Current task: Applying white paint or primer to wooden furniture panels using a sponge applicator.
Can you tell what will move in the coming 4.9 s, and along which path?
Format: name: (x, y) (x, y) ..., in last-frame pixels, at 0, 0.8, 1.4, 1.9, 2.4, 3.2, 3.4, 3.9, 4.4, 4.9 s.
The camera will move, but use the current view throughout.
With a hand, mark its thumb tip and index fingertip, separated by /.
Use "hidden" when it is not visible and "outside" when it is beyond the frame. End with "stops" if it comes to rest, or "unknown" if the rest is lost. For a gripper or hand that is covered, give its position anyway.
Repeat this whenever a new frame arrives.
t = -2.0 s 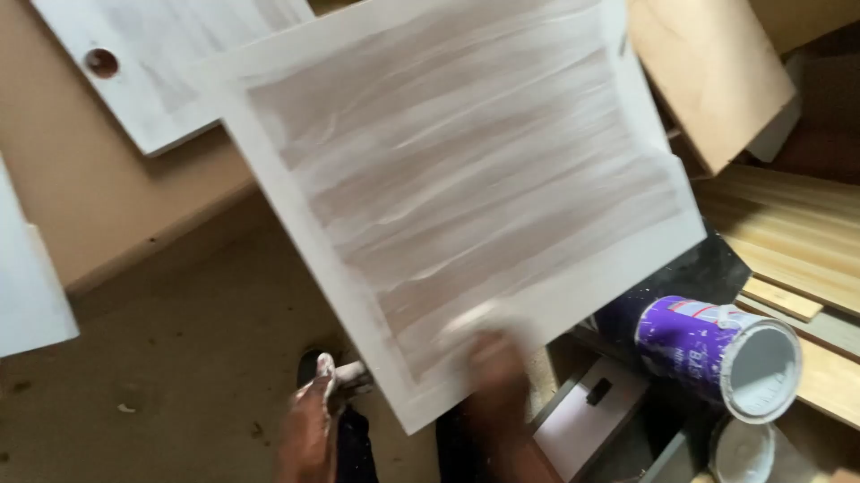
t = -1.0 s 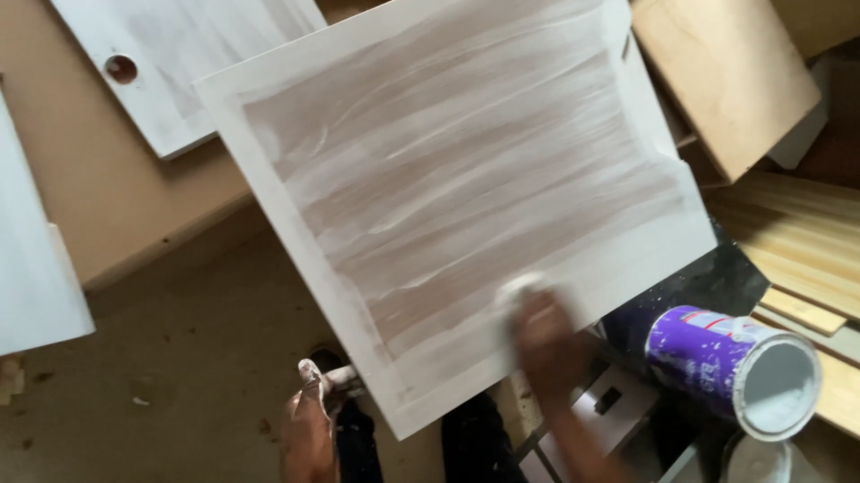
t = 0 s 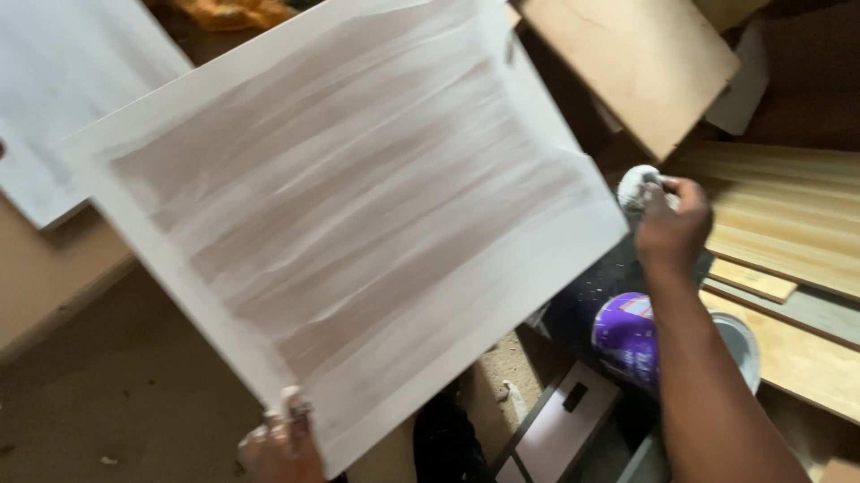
white paint-soaked sponge applicator: (640, 189) (651, 302) (658, 371) (631, 361) (467, 246) (619, 172) (529, 234) (516, 242) (285, 397) (570, 175)
left hand: (300, 407)/(291, 389) (642, 449)/(642, 439) (595, 437)/(590, 450) (507, 404)/(507, 386) (230, 377)/(233, 378) (247, 367)/(248, 371) (244, 359)/(245, 361) (241, 365)/(242, 369) (250, 370)/(252, 375) (245, 371)/(249, 381)
right hand: (655, 186)/(660, 184) (659, 365)/(659, 365) (671, 367)/(663, 366) (647, 353)/(611, 338) (462, 265)/(465, 255) (610, 174)/(618, 175) (528, 243)/(537, 252) (526, 243)/(521, 255) (313, 391)/(316, 405) (575, 169)/(572, 169)

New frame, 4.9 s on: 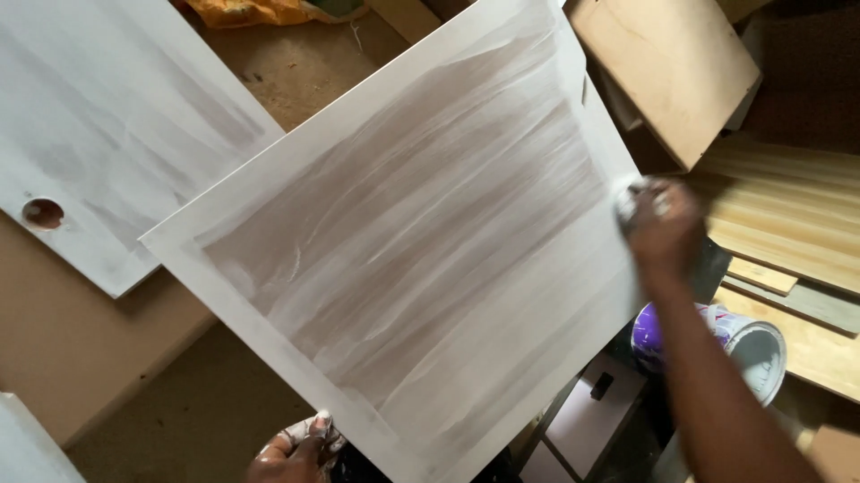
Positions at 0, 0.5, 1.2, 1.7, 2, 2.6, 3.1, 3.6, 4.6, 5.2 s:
white paint-soaked sponge applicator: (629, 201) (365, 414) outside (737, 358) (720, 357) (691, 353) (704, 370) (553, 307) (613, 180) (553, 216)
left hand: (322, 414)/(326, 422) (271, 411)/(326, 419) (314, 431)/(327, 422) (654, 470)/(647, 471) (687, 454)/(680, 449) (634, 446)/(632, 446) (605, 454)/(599, 440) (386, 430)/(397, 436) (296, 369)/(289, 407) (284, 371)/(287, 387)
right hand: (635, 196)/(631, 195) (371, 424)/(376, 436) outside/(406, 467) (748, 367)/(745, 359) (701, 355)/(692, 352) (704, 345)/(699, 350) (708, 356)/(697, 363) (592, 314)/(554, 285) (615, 177)/(626, 181) (565, 220)/(565, 238)

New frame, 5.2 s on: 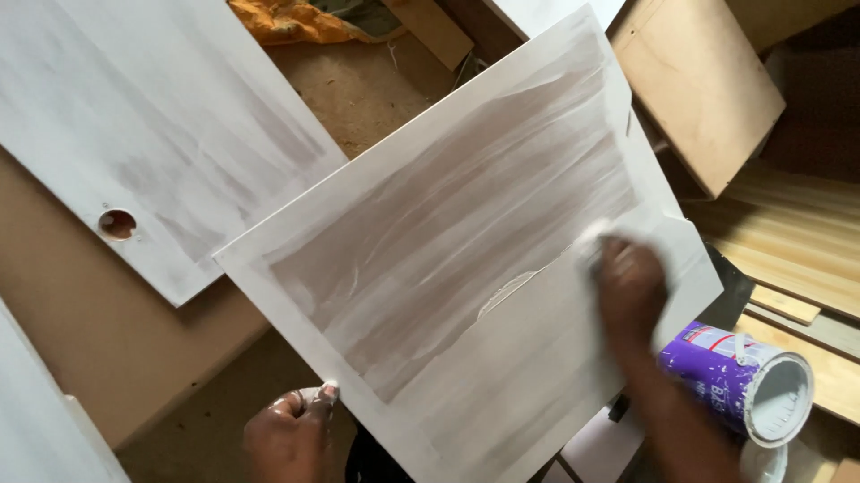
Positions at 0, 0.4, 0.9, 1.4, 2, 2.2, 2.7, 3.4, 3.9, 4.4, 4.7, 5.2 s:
white paint-soaked sponge applicator: (593, 243) (489, 311) (602, 219) (396, 358) (582, 201) (637, 157) (316, 402) (642, 128) (342, 338) (534, 363) (648, 390) (735, 383)
left hand: (330, 387)/(331, 402) (338, 382)/(345, 404) (322, 373)/(307, 429) (308, 368)/(311, 401) (307, 361)/(321, 411) (311, 364)/(308, 371) (273, 331)/(311, 367) (292, 330)/(247, 383) (260, 332)/(288, 351) (455, 408)/(446, 370) (557, 418)/(530, 383) (754, 458)/(738, 448)
right hand: (604, 247)/(604, 264) (510, 316)/(517, 344) (615, 219)/(612, 236) (406, 363)/(412, 384) (595, 203)/(597, 200) (647, 154)/(654, 154) (341, 391)/(339, 382) (644, 132)/(652, 131) (357, 327)/(366, 332) (541, 393)/(536, 362) (668, 422)/(667, 383) (732, 380)/(729, 374)

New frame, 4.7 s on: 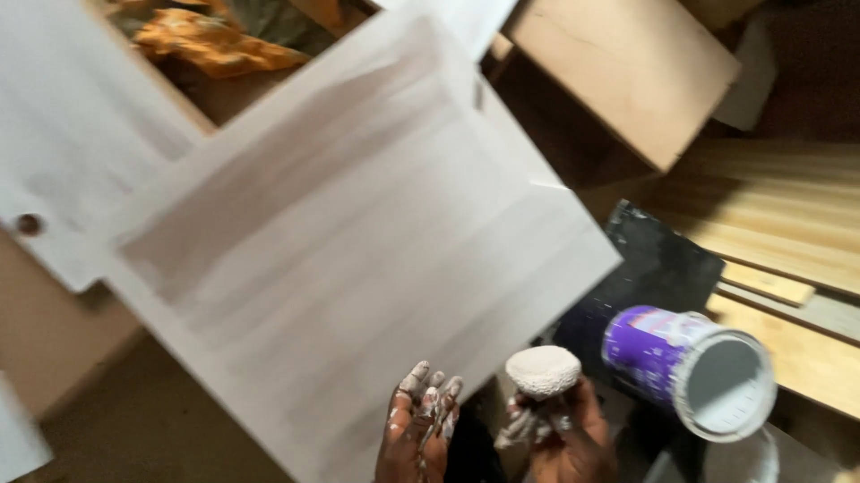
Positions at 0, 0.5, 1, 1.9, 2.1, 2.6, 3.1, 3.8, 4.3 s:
white paint-soaked sponge applicator: (543, 370) (696, 374) (697, 382) (698, 397) (697, 395) (378, 207) (316, 207) (525, 98) (256, 299)
left hand: (438, 398)/(428, 367) (666, 447)/(656, 437) (607, 413)/(611, 420) (553, 448)/(555, 411) (517, 434)/(517, 393) (149, 287)/(160, 281) (104, 234)/(115, 244) (118, 242)/(108, 288) (114, 234)/(89, 274)
right hand: (556, 403)/(567, 364) (689, 370)/(693, 365) (678, 384)/(676, 382) (699, 377)/(674, 376) (702, 370)/(672, 364) (394, 203)/(396, 197) (345, 192)/(351, 195) (527, 94)/(538, 93) (260, 310)/(278, 316)

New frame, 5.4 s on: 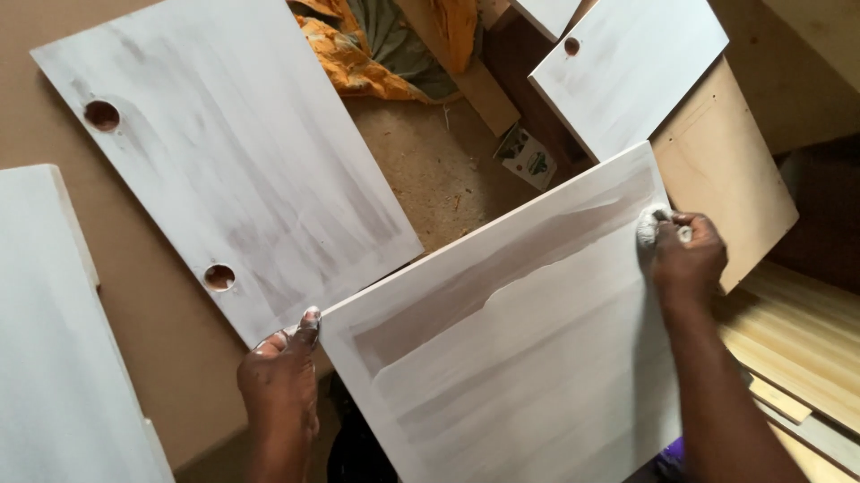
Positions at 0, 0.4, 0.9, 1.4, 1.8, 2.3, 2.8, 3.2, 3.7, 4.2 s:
white paint-soaked sponge applicator: (653, 225) (431, 335) (494, 286) (627, 210) (489, 285) (458, 428) (614, 469) (732, 478) (715, 471) (698, 464)
left hand: (311, 310)/(304, 357) (316, 309)/(316, 348) (320, 309)/(317, 348) (317, 310)/(310, 356) (314, 305)/(322, 337) (357, 378)/(352, 370) (599, 481)/outside outside outside outside
right hand: (663, 225)/(662, 232) (449, 342)/(454, 367) (517, 296)/(517, 311) (637, 206)/(637, 216) (498, 295)/(504, 303) (472, 432)/(476, 413) (627, 481)/(637, 472) outside/(738, 476) (672, 446)/(669, 448) (711, 463)/(705, 467)

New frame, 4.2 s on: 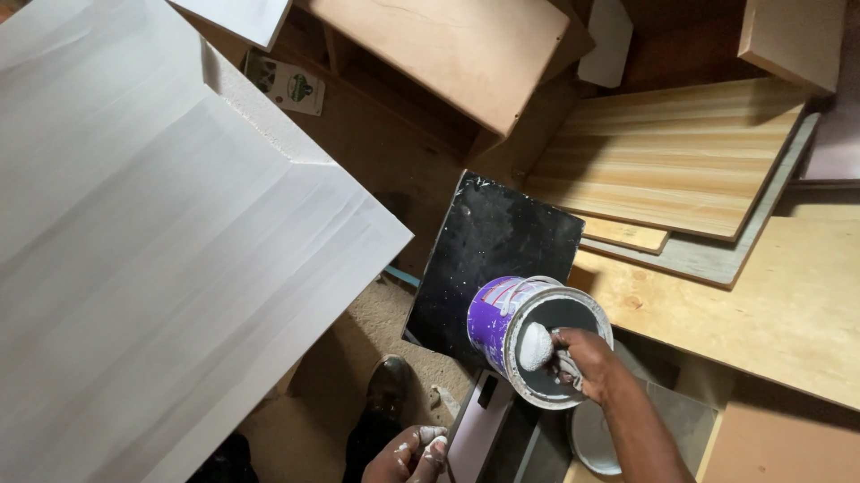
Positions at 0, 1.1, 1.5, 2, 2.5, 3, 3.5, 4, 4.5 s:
white paint-soaked sponge applicator: (536, 346) (465, 343) (65, 166) outside outside outside (227, 3) outside (204, 94)
left hand: (441, 444)/(452, 444) (139, 407)/(193, 417) outside outside outside outside outside outside outside
right hand: (552, 340)/(544, 347) (468, 323)/(453, 310) (65, 155)/(88, 155) outside outside outside/(22, 244) outside outside (209, 82)/(217, 80)

